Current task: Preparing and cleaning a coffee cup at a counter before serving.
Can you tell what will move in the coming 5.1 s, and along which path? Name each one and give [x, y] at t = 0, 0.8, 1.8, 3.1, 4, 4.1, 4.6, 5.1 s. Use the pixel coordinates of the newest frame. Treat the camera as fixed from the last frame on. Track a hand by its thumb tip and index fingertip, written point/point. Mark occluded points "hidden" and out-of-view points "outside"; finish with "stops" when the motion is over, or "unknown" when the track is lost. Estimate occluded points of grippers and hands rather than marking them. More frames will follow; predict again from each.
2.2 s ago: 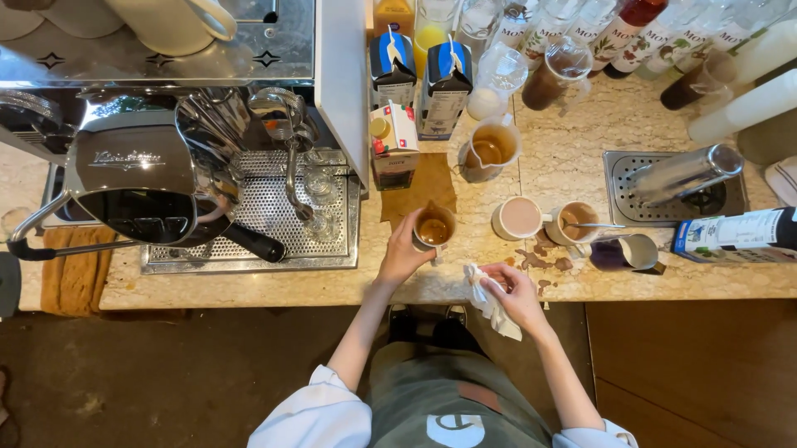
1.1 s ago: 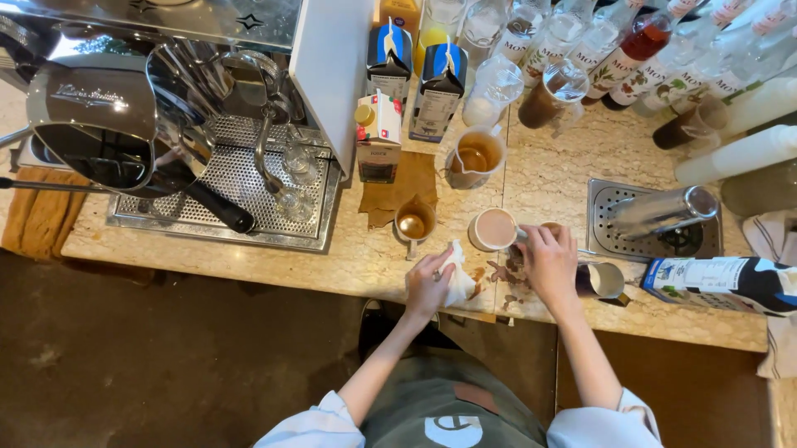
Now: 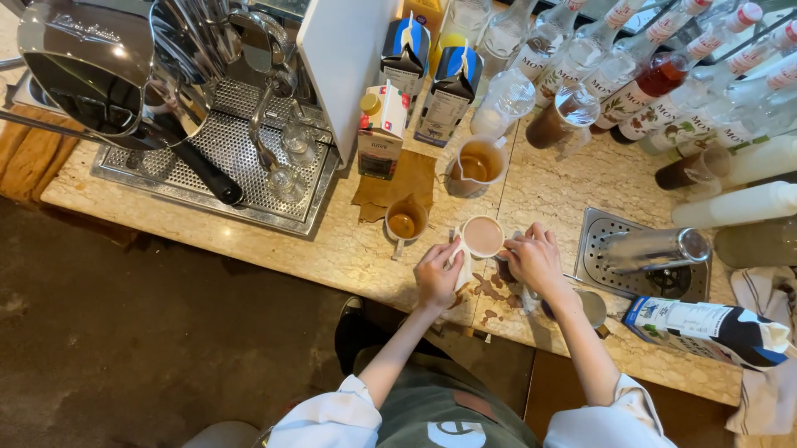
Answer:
white cup of milky coffee: [482, 236] [477, 234] [475, 234] [485, 246] [489, 313] [489, 315] [487, 319] [482, 322]
white paper napkin: [462, 265] [445, 241] [448, 241] [436, 280] [508, 287] [511, 288] [512, 291] [504, 293]
left hand: [462, 254]/[461, 239] [450, 235]/[453, 220] [448, 238]/[459, 225] [431, 267]/[441, 256] [513, 277]/[526, 284] [515, 281]/[528, 290] [520, 283]/[532, 302] [511, 285]/[523, 302]
right hand: [503, 255]/[506, 251] [487, 259]/[495, 259] [490, 248]/[485, 257] [508, 261]/[498, 275] [527, 329]/[517, 348] [527, 330]/[516, 350] [525, 333]/[515, 353] [520, 334]/[514, 357]

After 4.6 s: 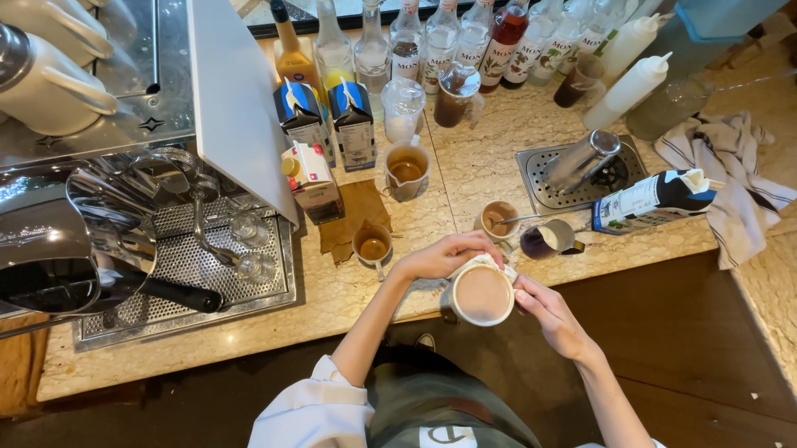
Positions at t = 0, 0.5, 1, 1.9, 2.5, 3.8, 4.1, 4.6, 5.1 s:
white cup of milky coffee: [482, 295] [478, 300] [477, 302] [475, 299] [491, 275] [519, 260] [557, 276] [663, 349] outside
white paper napkin: [486, 263] [481, 267] [471, 265] [452, 265] [451, 286] [468, 288] [485, 306] [570, 341] [703, 427]
left hand: [489, 253]/[506, 262] [483, 258]/[499, 267] [468, 257]/[486, 268] [439, 253]/[459, 267] [475, 257]/[484, 245] [473, 266]/[480, 255] [493, 287]/[504, 289] [572, 342]/[592, 329] [714, 421]/[728, 413]
right hand: [516, 290]/[518, 310] [513, 293]/[518, 314] [511, 295]/[515, 317] [510, 293]/[517, 312] [528, 273]/[526, 296] [557, 274]/[551, 292] [593, 298]/[581, 318] [697, 386]/[677, 400] outside

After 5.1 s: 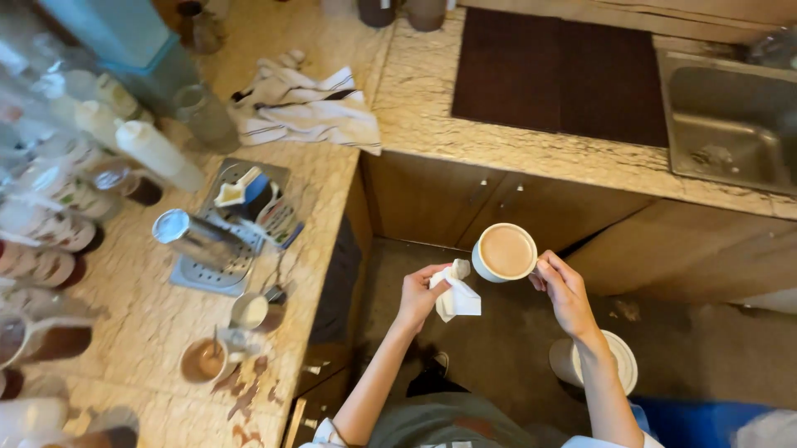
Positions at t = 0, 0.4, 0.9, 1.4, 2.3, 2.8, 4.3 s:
white cup of milky coffee: [504, 253] [610, 217] [759, 194] outside outside outside outside
white paper napkin: [456, 291] [536, 242] [657, 196] [777, 233] outside outside outside
left hand: [454, 281]/[454, 264] [536, 232]/[538, 222] [667, 188]/[669, 183] [787, 226]/[793, 224] outside outside outside
right hand: [541, 260]/[542, 282] [644, 232]/[639, 249] [786, 217]/[771, 229] outside outside outside outside

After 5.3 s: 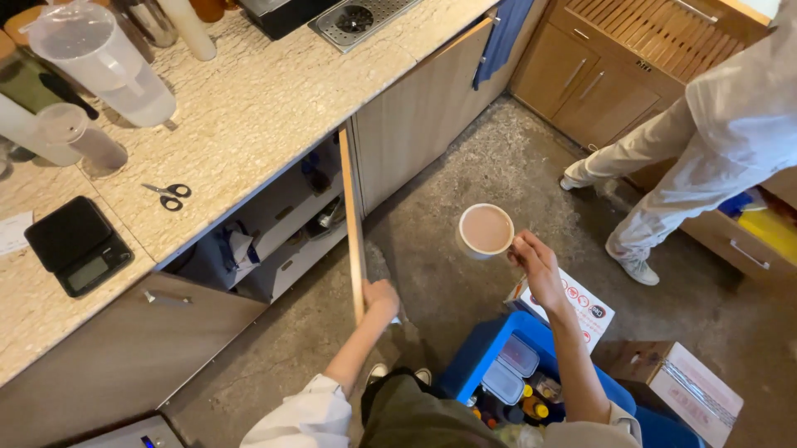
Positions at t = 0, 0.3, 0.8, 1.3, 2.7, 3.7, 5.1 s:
white cup of milky coffee: [486, 231] [503, 189] [541, 66] outside outside outside outside
white paper napkin: [394, 316] [385, 264] [480, 94] outside outside outside outside
wooden cabinet door: [352, 230] [307, 252] [307, 186] stops
left hand: [387, 296]/[386, 301] [382, 253]/[379, 243] [475, 82]/[484, 71] outside outside outside outside
right hand: [516, 240]/[511, 255] [531, 198]/[528, 214] [564, 82]/[559, 96] outside/[602, 5] outside outside outside

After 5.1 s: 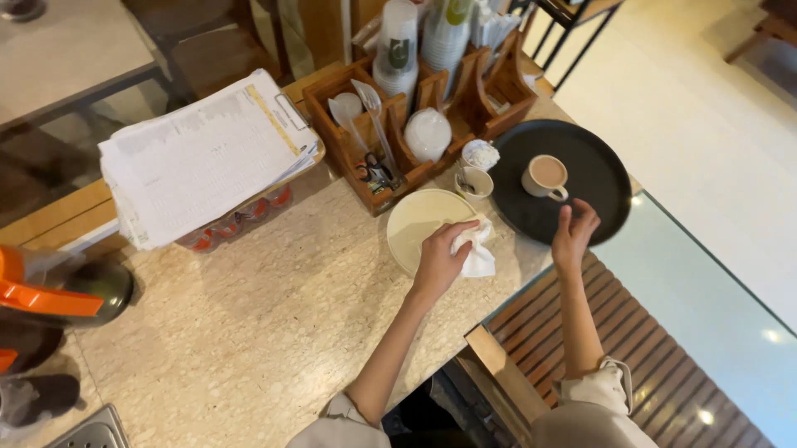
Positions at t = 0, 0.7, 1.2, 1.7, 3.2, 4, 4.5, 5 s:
white paper napkin: [474, 249] outside outside outside hidden hidden hidden hidden
left hand: [470, 244]/[479, 221] outside outside outside unknown
right hand: [568, 206]/[577, 201] outside outside unknown

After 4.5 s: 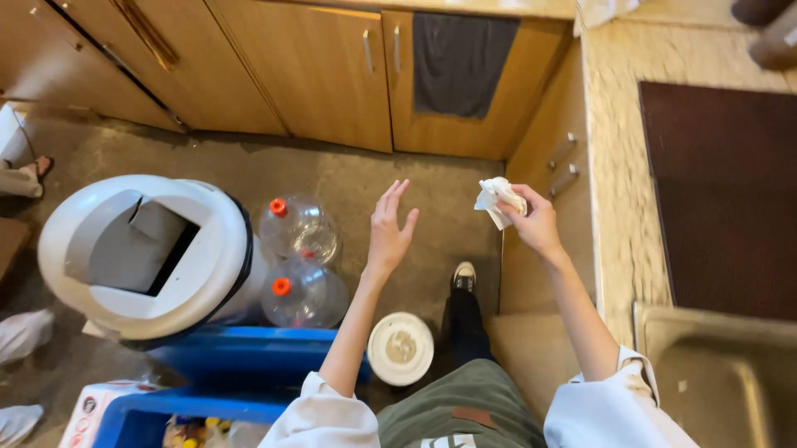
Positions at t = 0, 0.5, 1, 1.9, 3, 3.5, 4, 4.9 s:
white paper napkin: [498, 200] [502, 57] outside outside outside [543, 96] [593, 240] [668, 395]
chocolate-stained mug with spoon: hidden outside outside outside outside [575, 75] [656, 232] [697, 386]
left hand: [416, 213]/[407, 181] [436, 51]/[428, 26] outside outside outside [548, 86]/[597, 59] [624, 220]/[690, 216] [731, 292]/[782, 294]
right hand: [493, 206]/[504, 188] [498, 61]/[504, 46] outside outside outside [558, 82]/[561, 91] [625, 233]/[612, 238] [687, 376]/[675, 394]

